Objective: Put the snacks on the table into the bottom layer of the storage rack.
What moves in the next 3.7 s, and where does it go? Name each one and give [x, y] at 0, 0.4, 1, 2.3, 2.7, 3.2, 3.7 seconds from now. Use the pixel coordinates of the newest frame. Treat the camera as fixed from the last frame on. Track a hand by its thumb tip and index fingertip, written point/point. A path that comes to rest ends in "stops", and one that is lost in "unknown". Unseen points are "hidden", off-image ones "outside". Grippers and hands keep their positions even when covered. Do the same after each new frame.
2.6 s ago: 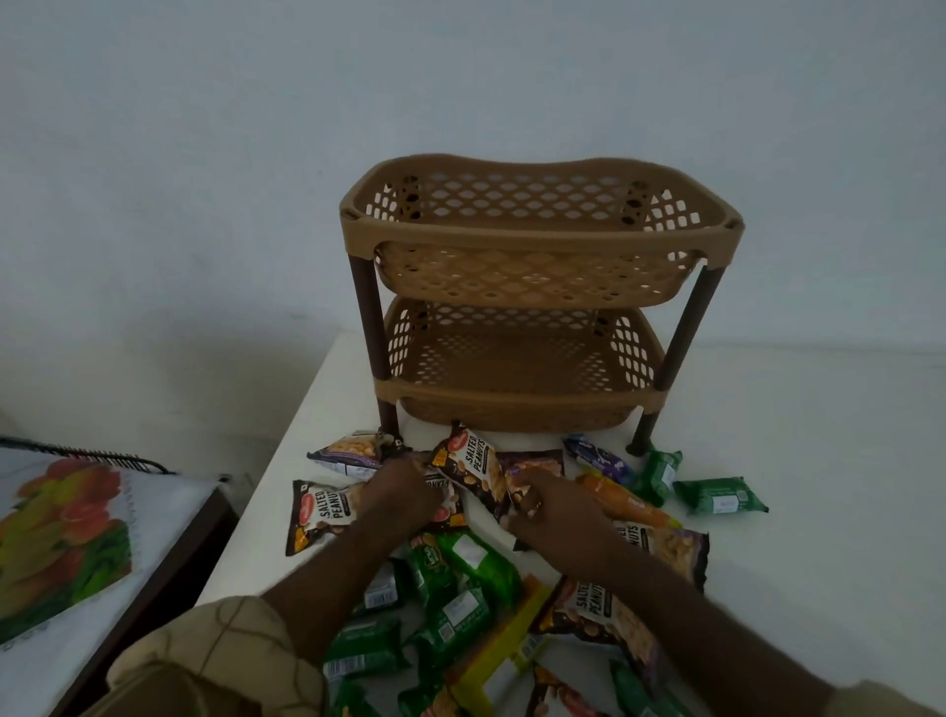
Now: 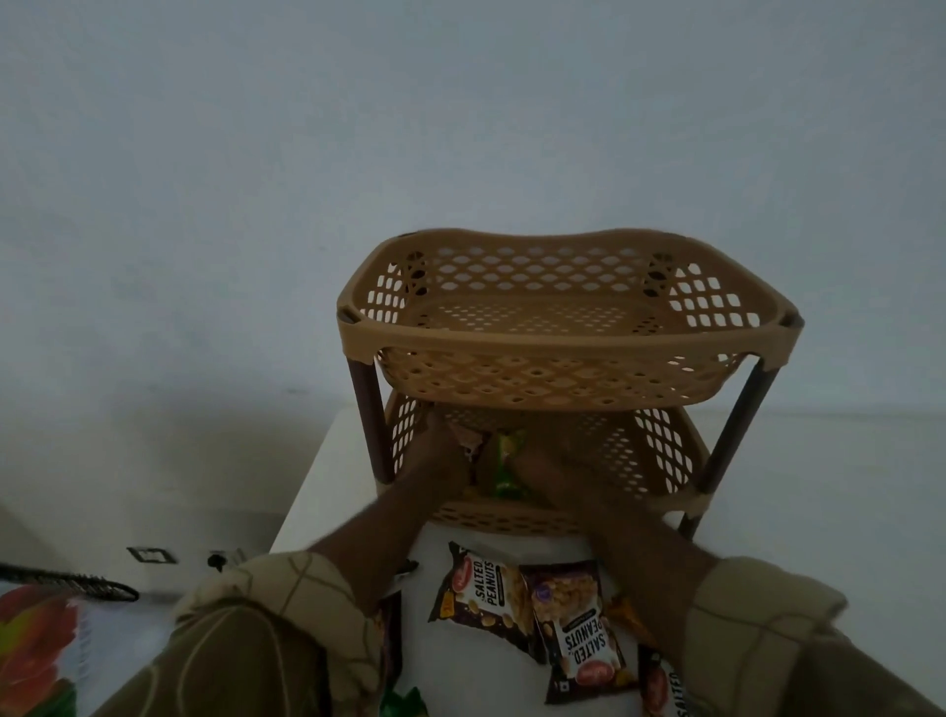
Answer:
long yellow-orange biscuit packet: hidden hidden hidden outside outside outside [644, 648]

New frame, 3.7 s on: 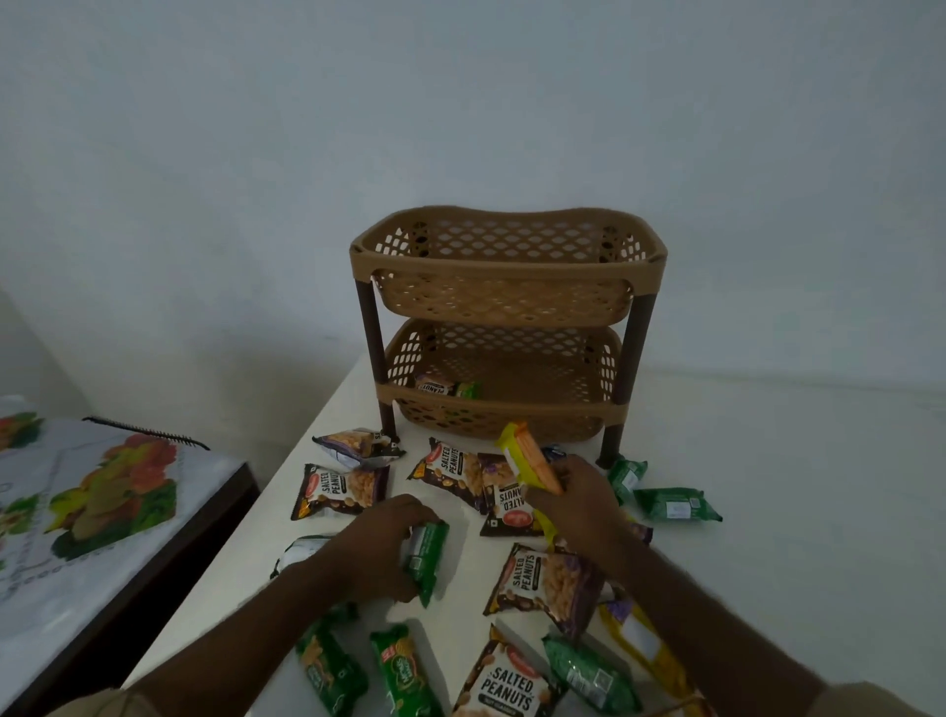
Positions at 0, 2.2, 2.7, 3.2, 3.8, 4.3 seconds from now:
green biscuit packet: [426, 557] [495, 394] stops
long yellow-orange biscuit packet: [532, 470] [520, 390] stops
small salted peanuts packet: [451, 470] [451, 470] [451, 470] [448, 490] [436, 488] [436, 416]
small salted peanuts packet: [510, 498] [510, 498] [510, 498] [512, 491] [500, 496] [529, 425]
left hand: [421, 589]/[440, 516] [491, 396]/[493, 370] [455, 400]/[458, 395] [454, 489]/[449, 449] [450, 489]/[435, 463] [445, 396]/[433, 384]
right hand: [523, 488]/[541, 483] [527, 372]/[526, 376] [515, 384]/[514, 385] [534, 462]/[535, 461] [491, 507]/[518, 493] [534, 427]/[533, 410]

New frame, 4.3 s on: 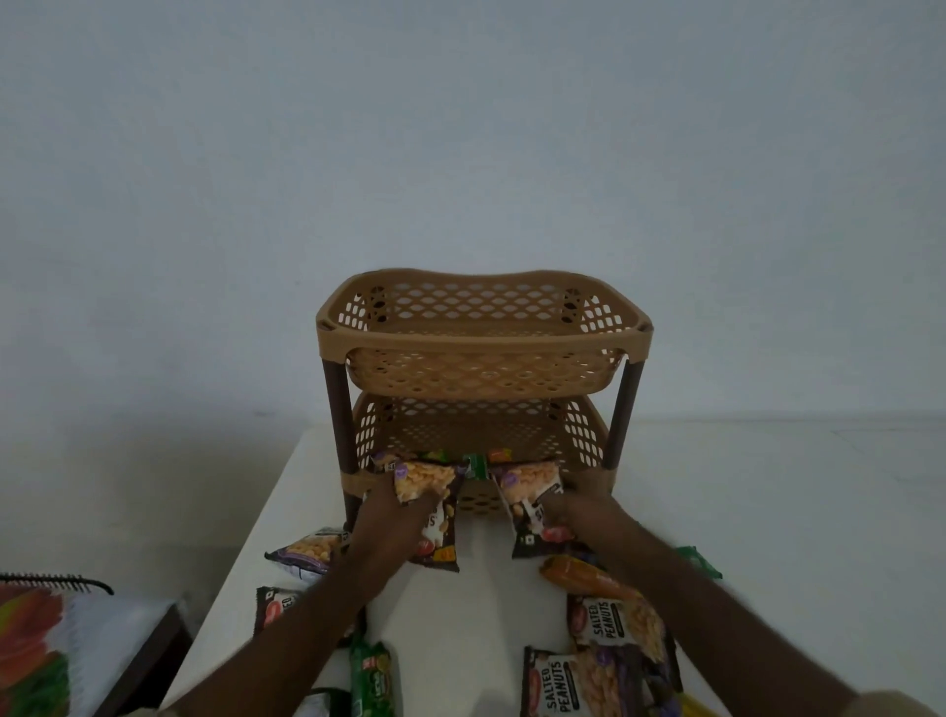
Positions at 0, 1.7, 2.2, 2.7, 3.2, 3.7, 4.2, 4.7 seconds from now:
small salted peanuts packet: [427, 507] hidden hidden [413, 427] stops
small salted peanuts packet: [532, 506] hidden hidden [531, 457] [545, 457] stops
small salted peanuts packet: [281, 609] [281, 609] [281, 609] [281, 609] [281, 609] [318, 624] [322, 625] [342, 615]
green biscuit packet: hidden hidden hidden hidden outside outside outside [412, 657]
green biscuit packet: [372, 679] [372, 679] [372, 679] [372, 679] [372, 679] [372, 679] [436, 638] [493, 600]

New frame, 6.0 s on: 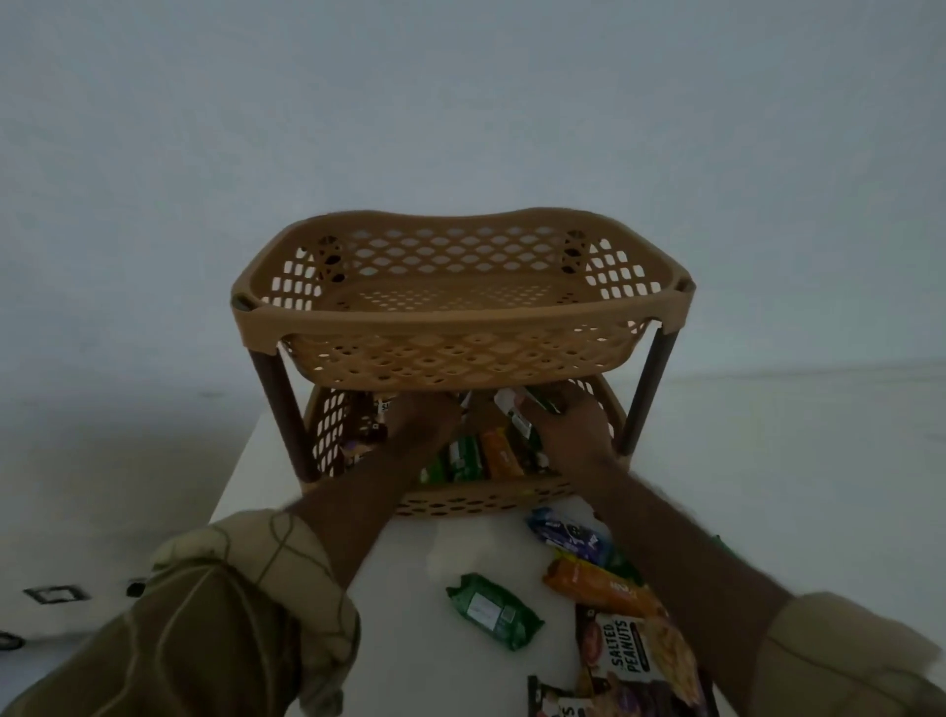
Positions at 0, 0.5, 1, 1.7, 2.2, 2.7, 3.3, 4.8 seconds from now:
small salted peanuts packet: [455, 405] [459, 415] [445, 418] [439, 418] stops
green biscuit packet: [523, 412] [510, 409] [473, 417] [476, 407] stops
green biscuit packet: [495, 611] [495, 611] [495, 611] [495, 611] [495, 611] [474, 614] [484, 629] [542, 404]
green biscuit packet: outside outside outside outside outside outside outside [507, 407]
left hand: [450, 387]/[456, 398] [461, 413]/[448, 381] [455, 415]/[434, 394] [466, 416]/[458, 399] [434, 572]/[438, 561] outside/[350, 711] outside [534, 432]/[504, 378]
right hand: [522, 386]/[535, 372] [511, 383]/[517, 383] [479, 428]/[484, 421] [483, 429]/[480, 420] [482, 562]/[481, 539] [475, 631]/[478, 579] [483, 646]/[486, 587] [535, 405]/[545, 376]

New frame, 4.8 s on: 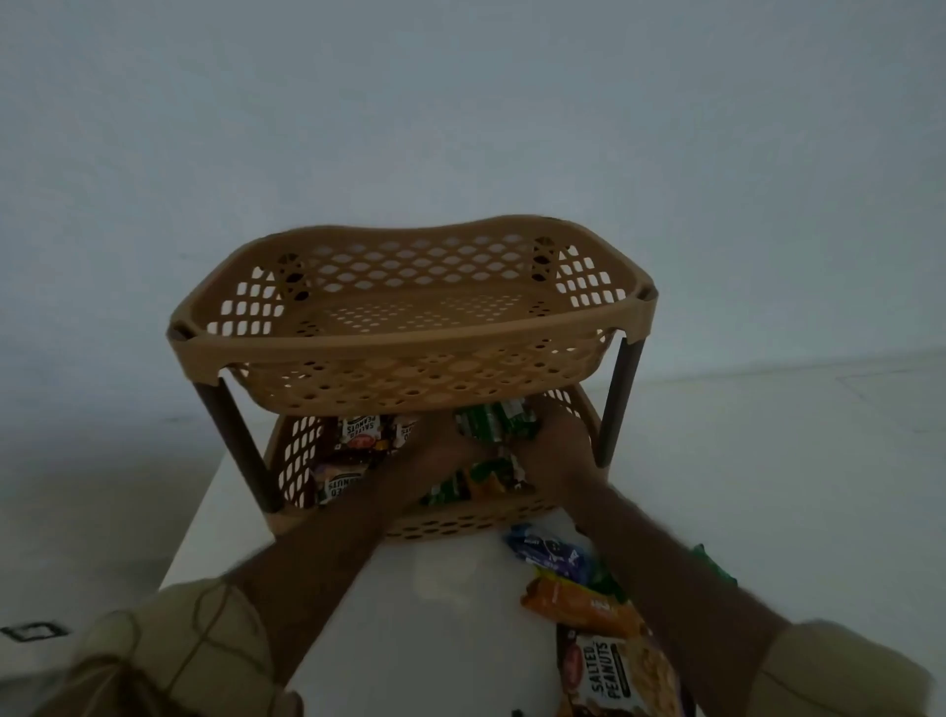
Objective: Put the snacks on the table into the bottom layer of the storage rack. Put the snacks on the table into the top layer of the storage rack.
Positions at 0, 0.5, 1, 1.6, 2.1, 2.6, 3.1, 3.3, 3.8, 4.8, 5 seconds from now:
green biscuit packet: outside outside outside outside outside outside outside outside outside [296, 285] hidden
green biscuit packet: outside outside outside outside outside outside outside [346, 715] [309, 677] stops
large salted peanuts packet: outside outside outside outside outside outside outside outside [479, 659] [387, 274] [371, 313]

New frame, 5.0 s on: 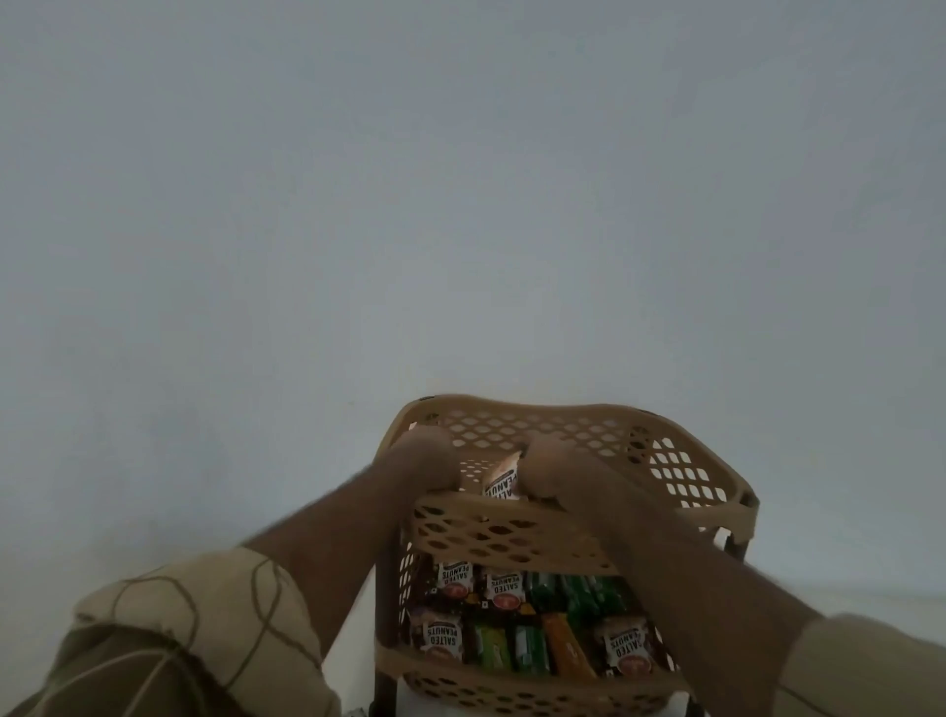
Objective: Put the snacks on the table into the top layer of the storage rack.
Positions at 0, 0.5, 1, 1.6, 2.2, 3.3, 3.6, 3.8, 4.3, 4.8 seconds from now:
green biscuit packet: outside outside outside outside outside [571, 629] [687, 476] [696, 443] [632, 484] [631, 502]
large salted peanuts packet: [504, 476] [494, 492] [511, 504] [511, 504] [511, 504] [511, 504] hidden hidden hidden hidden
small salted peanuts packet: outside outside outside outside outside [503, 627] [588, 470] [589, 461] [587, 491] [577, 496]
left hand: [452, 478]/[442, 464] [441, 473]/[437, 469] [449, 444]/[452, 453] [399, 609]/[395, 608] outside [519, 594]/[488, 557] [591, 433]/[542, 416] [595, 438]/[535, 409] [540, 470]/[533, 474] [533, 482]/[524, 483]
right hand: [524, 483]/[520, 459] [517, 487]/[527, 491] [536, 464]/[534, 480] [506, 570]/[498, 562] outside [544, 663]/[541, 588] [655, 498]/[669, 460] [677, 445]/[699, 394] [637, 494]/[625, 483] [637, 483]/[646, 500]

